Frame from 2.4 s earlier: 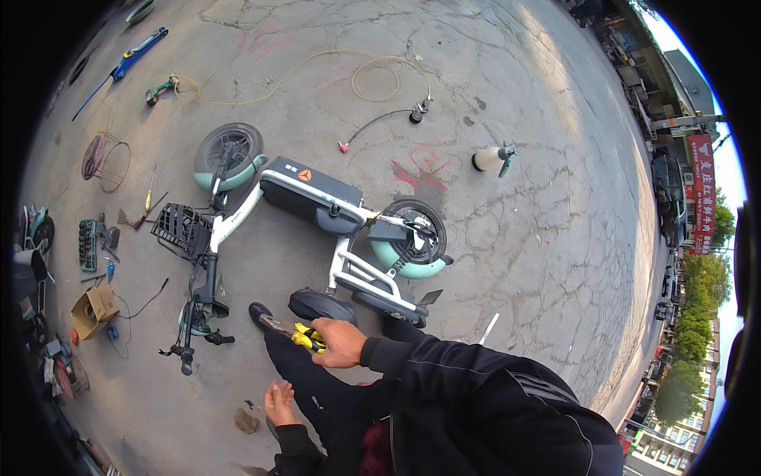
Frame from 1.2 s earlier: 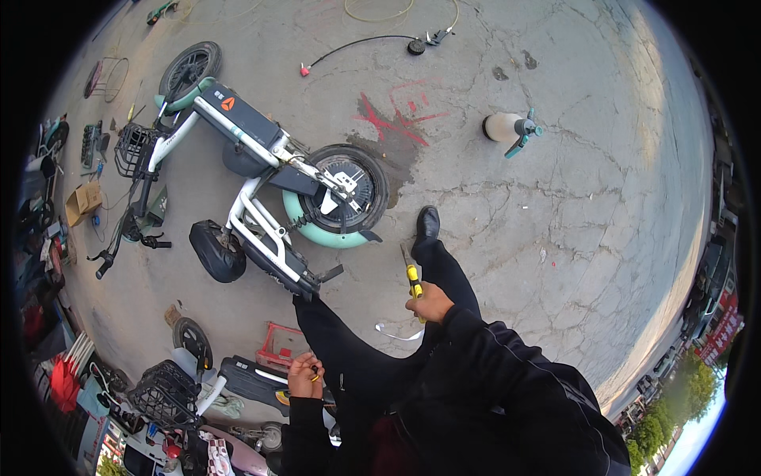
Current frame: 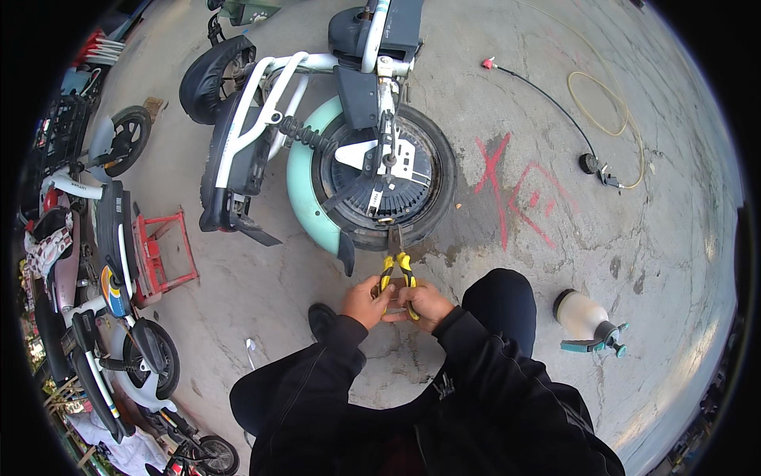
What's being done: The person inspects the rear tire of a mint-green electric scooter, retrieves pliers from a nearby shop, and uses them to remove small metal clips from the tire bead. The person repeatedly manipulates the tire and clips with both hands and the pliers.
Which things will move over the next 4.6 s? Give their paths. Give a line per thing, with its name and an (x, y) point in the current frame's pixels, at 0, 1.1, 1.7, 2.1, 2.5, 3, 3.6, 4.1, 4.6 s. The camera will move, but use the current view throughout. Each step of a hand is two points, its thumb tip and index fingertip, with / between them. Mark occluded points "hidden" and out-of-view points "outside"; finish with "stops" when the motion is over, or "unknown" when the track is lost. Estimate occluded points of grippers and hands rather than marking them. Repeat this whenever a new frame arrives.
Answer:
yellow-handled pliers: (396, 262) (402, 253) (418, 242) (416, 242) (416, 240) (421, 232) (434, 227) (430, 228) (487, 238)
worn bent metal valve stem: (386, 221) (386, 221) (397, 217) (397, 217) (397, 215) (405, 205) (414, 202) (402, 197) (470, 201)
left hand: (391, 286)/(385, 287) (366, 299)/(364, 307) (433, 239)/(429, 261) (429, 239)/(422, 259) (430, 238)/(425, 260) (415, 229)/(429, 236) (428, 225)/(438, 229) (436, 227)/(454, 228) (436, 281)/(425, 284)
right hand: (394, 297)/(381, 286) (400, 266)/(392, 269) (410, 263)/(413, 274) (408, 271)/(414, 279) (411, 275)/(411, 281) (417, 268)/(417, 254) (441, 264)/(441, 249) (432, 242)/(445, 236) (488, 262)/(502, 251)

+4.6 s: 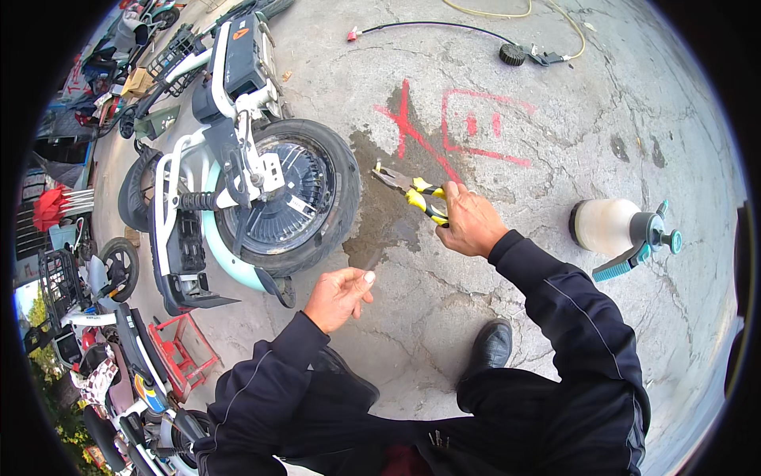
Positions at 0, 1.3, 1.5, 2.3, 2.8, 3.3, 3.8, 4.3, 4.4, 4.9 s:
yellow-handled pliers: (419, 194) (522, 155) (520, 172) (513, 185) stops
worn bent metal valve stem: (378, 168) (494, 102) stops
valve stem with yellow cap: hidden (332, 321) (357, 325) hidden hidden (486, 288) stops
left hand: (372, 274)/(374, 282) (350, 317)/(357, 304) (357, 318)/(370, 306) (345, 230)/(353, 226) (333, 240)/(326, 232) (322, 248)/(314, 237) stops
right hand: (442, 222)/(452, 200) (529, 182)/(536, 176) (534, 198)/(542, 188) (369, 203)/(375, 216) (360, 197)/(356, 208) (342, 226)/(343, 225) (345, 231)/(344, 226) (336, 226)/(345, 227) (338, 228)/(347, 228) (340, 231)/(353, 232)

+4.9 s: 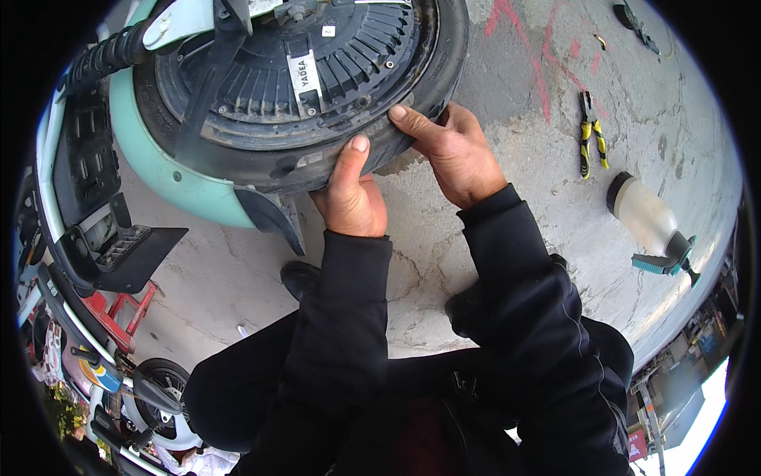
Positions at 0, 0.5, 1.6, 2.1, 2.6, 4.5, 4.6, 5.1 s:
yellow-handled pliers: (591, 130) (591, 130) (591, 130) (593, 129) (579, 125) (435, 173) (426, 179) (421, 187)
scooter rear wheel with black tire: (303, 50) (303, 39) (248, 34) (237, 47) (284, 44) (300, 45) stops
left hand: (358, 142)/(322, 112) (355, 142)/(312, 119) (321, 121)/(306, 96) (306, 133)/(295, 109) (327, 145)/(310, 125) (371, 151)/(340, 127) (367, 152)/(334, 127) (365, 158)/(336, 131)
right hand: (394, 111)/(398, 113) (384, 113)/(400, 119) (519, 150)/(521, 139) (580, 143)/(599, 134) (571, 139)/(581, 143) (461, 171)/(449, 179) (449, 177)/(438, 179) (436, 195)/(428, 184)

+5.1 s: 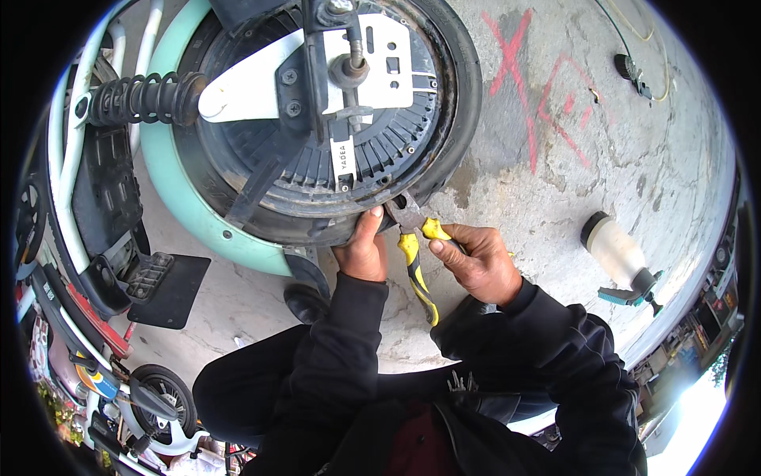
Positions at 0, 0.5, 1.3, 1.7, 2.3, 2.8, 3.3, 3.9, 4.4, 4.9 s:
yellow-handled pliers: (421, 239) (430, 228) (570, 188) stops
left hand: (375, 210)/(350, 181) (383, 199)/(349, 170) (344, 213)/(309, 177) (345, 227)/(314, 188) (347, 219)/(322, 184) (357, 213)/(322, 179) (414, 179)/(397, 159) (306, 228)/(312, 195) (284, 222)/(283, 209) (279, 207)/(282, 210)
right hand: (434, 251)/(426, 236) (440, 232)/(435, 230) (480, 69)/(440, 90) (474, 59)/(441, 93) (444, 27)/(443, 75) outside/(412, 20) (507, 50)/(485, 61) (435, 28)/(443, 61) (434, 24)/(441, 47) (435, 31)/(446, 57)

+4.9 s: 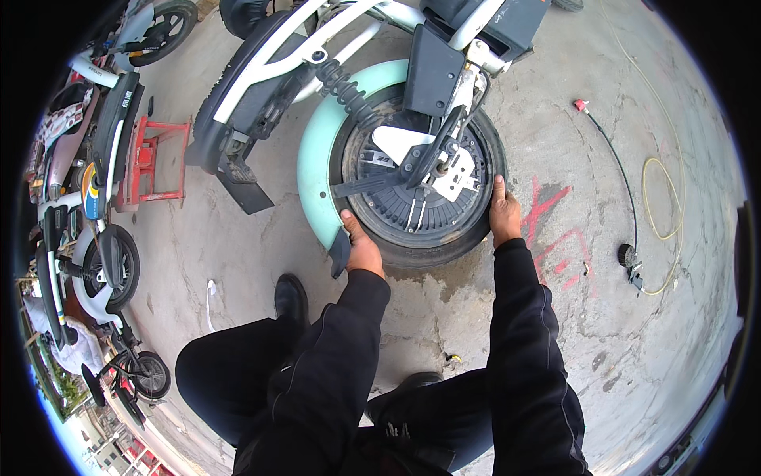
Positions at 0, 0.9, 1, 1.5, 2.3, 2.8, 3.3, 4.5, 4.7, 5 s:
yellow-handled pliers: (530, 324) (530, 324) (530, 324) (530, 324) (525, 318) (515, 309) (421, 293) (441, 271) (443, 272) (453, 266)
left hand: (346, 211)/(337, 217) (377, 249)/(379, 246) (400, 260)/(399, 258) (383, 239)/(383, 226) (401, 230)/(403, 216) (402, 233)/(402, 221) (396, 230)/(406, 232) (415, 244)/(408, 216) (410, 243)/(402, 215) (407, 247)/(397, 213)
right hand: (497, 175)/(496, 195) (478, 197)/(468, 217) (463, 217)/(450, 235) (433, 236)/(429, 233) (521, 313)/(530, 320) (502, 308)/(501, 310) (423, 288)/(405, 300) (442, 308)/(459, 294) (450, 311)/(468, 296) (471, 304)/(484, 287)

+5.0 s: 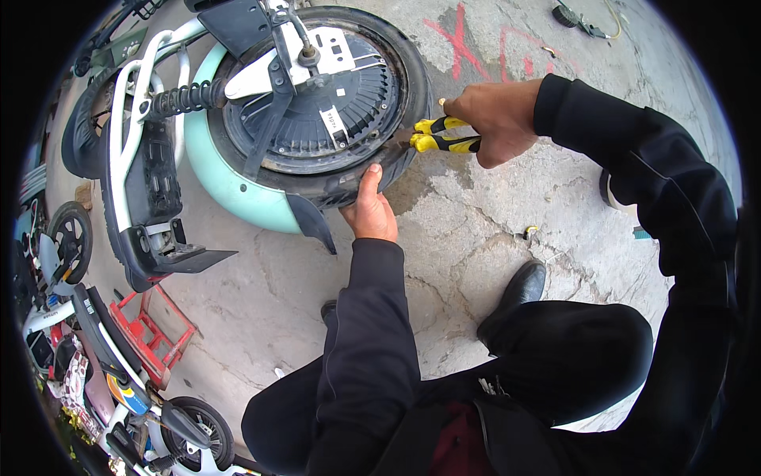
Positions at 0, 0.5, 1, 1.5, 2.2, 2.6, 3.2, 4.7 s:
yellow-handled pliers: (429, 136) (426, 149) (454, 111) (528, 168) (572, 158) (572, 158) (572, 158) hidden
small black rubber valve base: hidden hidden (419, 141) (494, 139) hidden hidden hidden hidden
left hand: (376, 169)/(341, 153) (379, 170)/(341, 155) (387, 169)/(343, 154) (361, 172)/(345, 159) (371, 170)/(343, 157) (381, 172)/(363, 159) (386, 181)/(378, 168) (390, 162)/(356, 150)
right hand: (484, 153)/(479, 130) (481, 181)/(476, 143) (504, 95)/(458, 77) (547, 206)/(546, 166) (431, 138)/(425, 143) (412, 148)/(407, 134) (388, 160)/(386, 164) (469, 118)/(463, 116)

